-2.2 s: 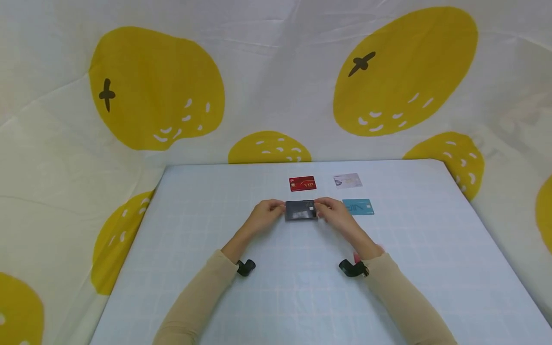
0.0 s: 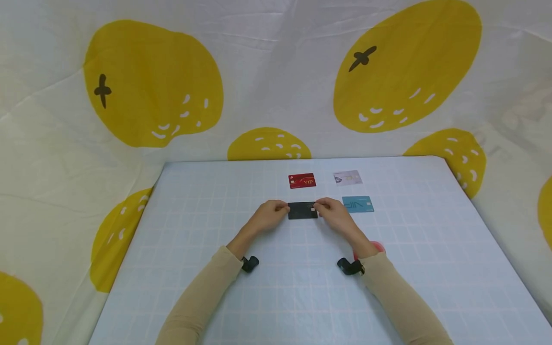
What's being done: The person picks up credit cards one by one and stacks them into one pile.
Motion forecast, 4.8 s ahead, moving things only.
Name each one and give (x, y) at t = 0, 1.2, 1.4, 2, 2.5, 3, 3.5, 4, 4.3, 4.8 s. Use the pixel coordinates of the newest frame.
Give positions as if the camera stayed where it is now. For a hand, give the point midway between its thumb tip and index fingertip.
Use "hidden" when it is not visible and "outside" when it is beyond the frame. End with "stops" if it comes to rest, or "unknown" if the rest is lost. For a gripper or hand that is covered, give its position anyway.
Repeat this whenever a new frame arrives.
dark red VIP card: (302, 180) (302, 180) (302, 180) (302, 181) (301, 181) (301, 181) (301, 182) (301, 186) (300, 194) (302, 205)
left hand: (288, 208) (284, 176) (286, 173) (287, 172) (285, 172) (283, 173) (284, 173) (283, 177) (283, 185) (284, 197)
right hand: (314, 205) (318, 174) (318, 169) (316, 169) (318, 169) (319, 170) (321, 171) (321, 176) (321, 184) (322, 197)

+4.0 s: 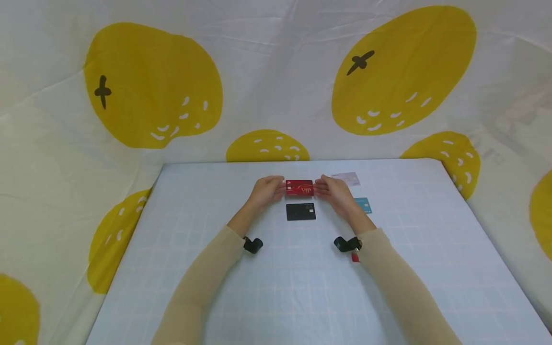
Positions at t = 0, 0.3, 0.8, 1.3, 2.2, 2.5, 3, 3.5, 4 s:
dark red VIP card: (299, 188) (300, 195) (301, 207) (301, 210) (301, 209) (301, 208) (301, 209) (300, 209) (310, 204)
left hand: (282, 178) (282, 186) (283, 199) (284, 202) (287, 203) (286, 204) (285, 205) (284, 206) (289, 196)
right hand: (319, 178) (320, 186) (320, 198) (320, 201) (318, 202) (317, 203) (318, 203) (318, 203) (324, 197)

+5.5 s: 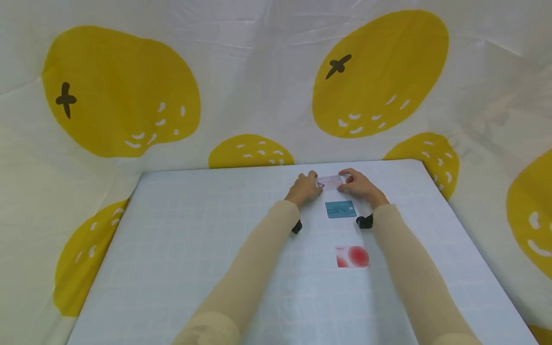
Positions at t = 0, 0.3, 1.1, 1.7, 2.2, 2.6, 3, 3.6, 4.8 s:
pale lilac credit card: (330, 182) (329, 183) (330, 182) (329, 181) (323, 179) (308, 179) (294, 187) (287, 203) (284, 215)
left hand: (318, 183) (318, 184) (318, 183) (315, 184) (310, 173) (294, 175) (280, 183) (271, 199) (270, 212)
right hand: (340, 181) (340, 181) (341, 178) (340, 176) (337, 174) (324, 173) (310, 179) (302, 197) (297, 209)

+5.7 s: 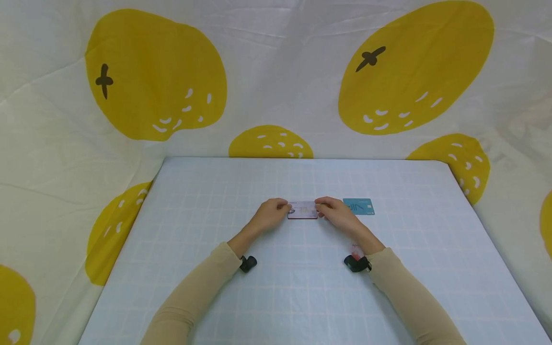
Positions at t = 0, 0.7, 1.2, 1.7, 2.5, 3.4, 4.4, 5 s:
left hand: (289, 205) (288, 205) (285, 204) (285, 206) (320, 205) (349, 199) stops
right hand: (315, 205) (315, 204) (317, 204) (324, 208) (354, 202) (377, 196) stops

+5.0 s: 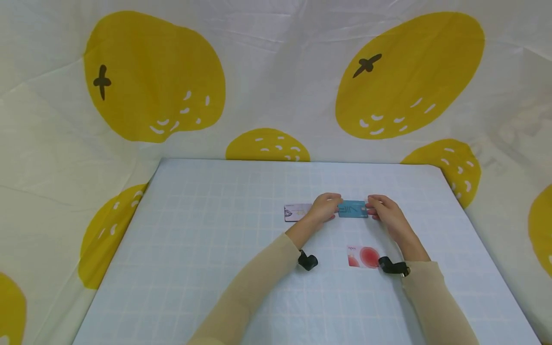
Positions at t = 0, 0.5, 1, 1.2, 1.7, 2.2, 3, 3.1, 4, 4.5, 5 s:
teal VIP card: (352, 209) (349, 209) (341, 207) (334, 206) (312, 206) (302, 210) stops
left hand: (343, 199) (341, 198) (330, 195) (321, 191) (292, 188) (285, 196) (285, 199) (286, 200) (283, 203) (284, 220) (305, 232)
right hand: (370, 198) (371, 197) (364, 196) (357, 195) (334, 196) (323, 199) (316, 201) (316, 202) (317, 204) (337, 214) (356, 228)

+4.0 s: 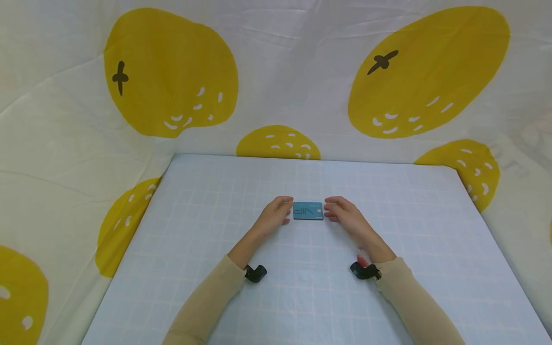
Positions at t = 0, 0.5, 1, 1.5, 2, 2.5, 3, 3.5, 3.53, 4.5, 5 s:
white card with red circles: (363, 258) (363, 258) (363, 258) (363, 258) (380, 260) (381, 261) (382, 263) (382, 263) (382, 262) (378, 258) (374, 248)
left hand: (293, 201) (293, 218) (315, 230) (354, 245) (362, 255) (361, 256) (360, 257) (361, 256) (362, 256) (361, 248) (356, 239)
right hand: (327, 203) (347, 213) (366, 228) (389, 244) (391, 257) (391, 259) (391, 260) (392, 258) (392, 258) (392, 251) (387, 241)

